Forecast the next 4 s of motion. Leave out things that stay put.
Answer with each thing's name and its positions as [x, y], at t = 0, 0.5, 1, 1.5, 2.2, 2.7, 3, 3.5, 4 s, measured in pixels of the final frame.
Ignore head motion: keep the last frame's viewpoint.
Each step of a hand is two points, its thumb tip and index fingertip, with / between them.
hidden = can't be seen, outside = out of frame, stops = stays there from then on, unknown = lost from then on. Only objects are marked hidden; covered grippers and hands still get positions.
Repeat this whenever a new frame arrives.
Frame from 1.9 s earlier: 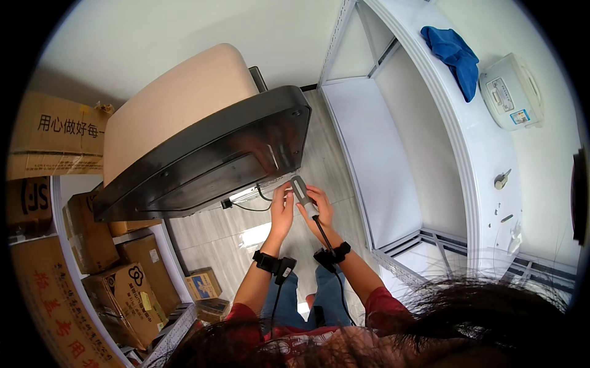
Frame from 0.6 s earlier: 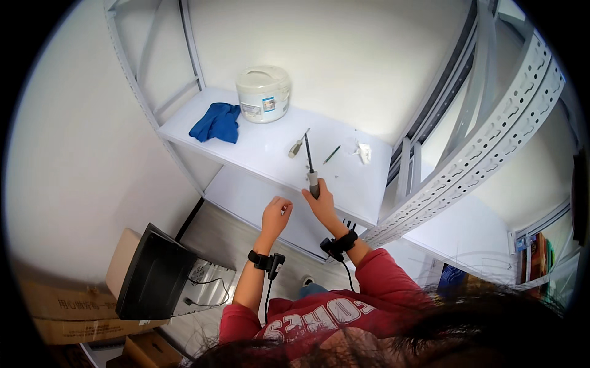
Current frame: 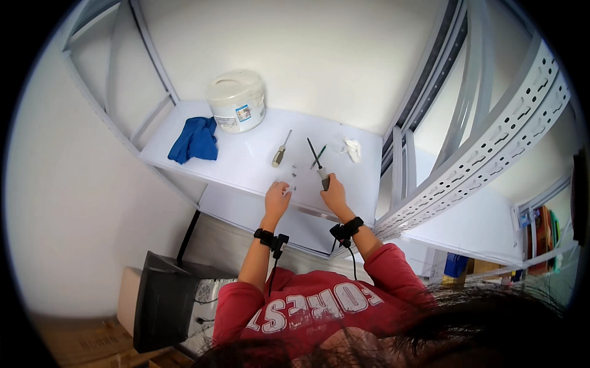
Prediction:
large screwdriver with gray handle and black shaft: [322, 171] [328, 166] [316, 169] [319, 164] [320, 166] [326, 167] [315, 168] [281, 185] [255, 234]
left hand: [289, 193]/[287, 187] [293, 178]/[295, 171] [296, 178]/[295, 177] [310, 176]/[309, 176] [315, 183]/[317, 181] [312, 184]/[320, 180] [300, 183]/[309, 178] [272, 203]/[278, 194] [251, 249]/[250, 240]
right hand: [325, 189]/[328, 179] [329, 184]/[334, 174] [317, 187]/[322, 176] [313, 180]/[323, 172] [320, 181]/[325, 172] [323, 181]/[328, 171] [313, 180]/[318, 170] [283, 200]/[286, 188] [263, 247]/[259, 234]

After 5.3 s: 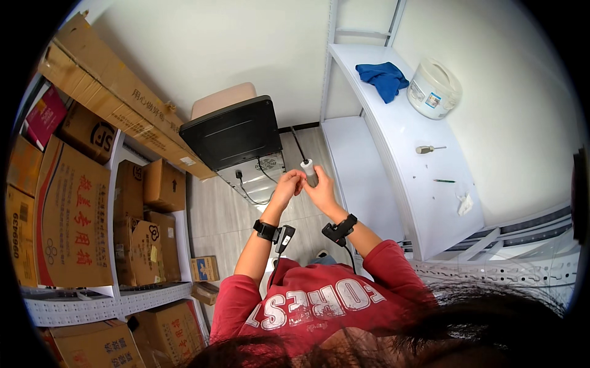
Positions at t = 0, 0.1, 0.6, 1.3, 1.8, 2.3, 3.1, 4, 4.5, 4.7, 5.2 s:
large screwdriver with gray handle and black shaft: [307, 165] [306, 165] [295, 175] [292, 190] [292, 190] [294, 195] [289, 210] [242, 216] [258, 221] [268, 229] [259, 215]
small metal screw: hidden hidden hidden hidden hidden hidden hidden [231, 194] [250, 199] [260, 210] hidden
left hand: [300, 175]/[305, 178] [300, 176]/[304, 178] [277, 170]/[279, 171] [258, 164]/[261, 164] [259, 163]/[262, 164] [261, 170]/[263, 173] [265, 194]/[269, 195] [234, 199]/[237, 200] [253, 205]/[255, 203] [261, 213]/[263, 215] [256, 210]/[257, 211]
right hand: [304, 180]/[310, 168] [303, 179]/[310, 167] [298, 191]/[302, 179] [298, 204]/[300, 193] [298, 203]/[300, 193] [300, 208]/[301, 200] [295, 221]/[297, 212] [241, 226]/[246, 218] [257, 230]/[262, 223] [266, 237]/[270, 232] [258, 224]/[262, 221]

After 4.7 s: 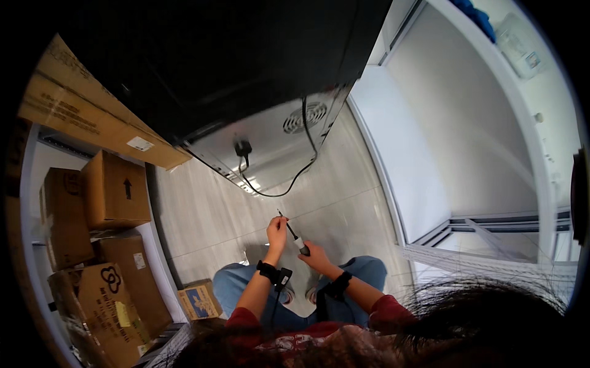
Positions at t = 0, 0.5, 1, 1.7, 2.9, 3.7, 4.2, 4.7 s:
large screwdriver with gray handle and black shaft: [298, 241] [268, 214] [264, 214] [268, 210] stops
left hand: [283, 217]/[285, 219] [263, 207]/[263, 208] [266, 213]/[266, 213] [269, 210]/[269, 211] [268, 209]/[266, 208] [266, 205]/[269, 209] [265, 208]/[265, 214] [267, 208]/[268, 214]
right hand: [299, 256]/[303, 246] [270, 228]/[275, 223] [263, 226]/[269, 221] [268, 220]/[273, 214] [266, 219]/[270, 214] [266, 219]/[272, 214] stops

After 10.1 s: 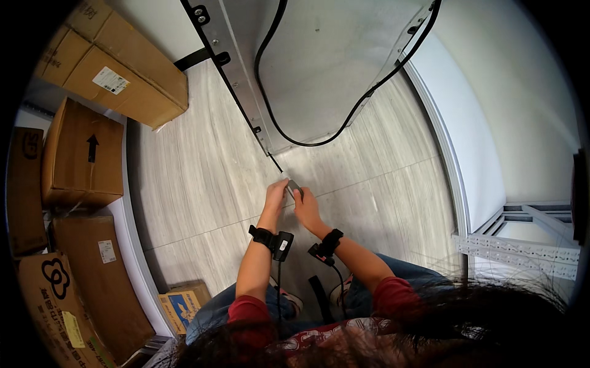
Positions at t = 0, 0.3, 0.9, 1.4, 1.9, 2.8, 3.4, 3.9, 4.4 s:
large screwdriver with gray handle and black shaft: [284, 175] [285, 176] [281, 177] [283, 174] [282, 175] [297, 185] [299, 184] [296, 185] [288, 185]
left hand: [286, 178]/[289, 186] [288, 178]/[292, 185] [283, 179]/[287, 187] [287, 176]/[291, 183] [287, 176]/[293, 186] [277, 179]/[279, 175] [274, 186]/[278, 180] [269, 175]/[260, 151] [257, 170]/[264, 153]
right hand: [291, 196]/[299, 189] [290, 196]/[299, 189] [286, 200]/[295, 190] [289, 195]/[297, 186] [289, 193]/[296, 187] [301, 204]/[306, 194] [296, 196]/[306, 191] [284, 182]/[288, 171] [278, 181]/[281, 170]

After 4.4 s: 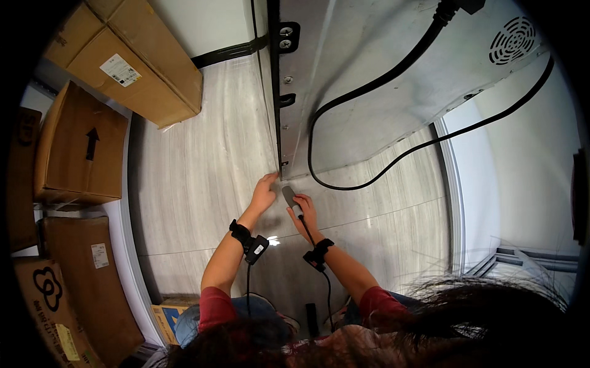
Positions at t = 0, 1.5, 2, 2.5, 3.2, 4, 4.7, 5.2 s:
large screwdriver with gray handle and black shaft: [299, 213] [307, 234] [307, 238] [307, 239] [305, 240] [306, 235] [321, 219] [329, 217]
left hand: [268, 190]/[278, 173] [286, 198]/[291, 195] [287, 199]/[290, 198] [285, 201]/[290, 196] [285, 201]/[290, 196] [289, 200]/[293, 204] [316, 183]/[318, 185] [325, 185]/[326, 182]
right hand: [289, 207]/[294, 196] [302, 243]/[313, 238] [303, 248]/[315, 243] [304, 250]/[314, 245] [303, 250]/[313, 245] [303, 245]/[314, 242] [315, 226]/[325, 227] [325, 225]/[332, 227]

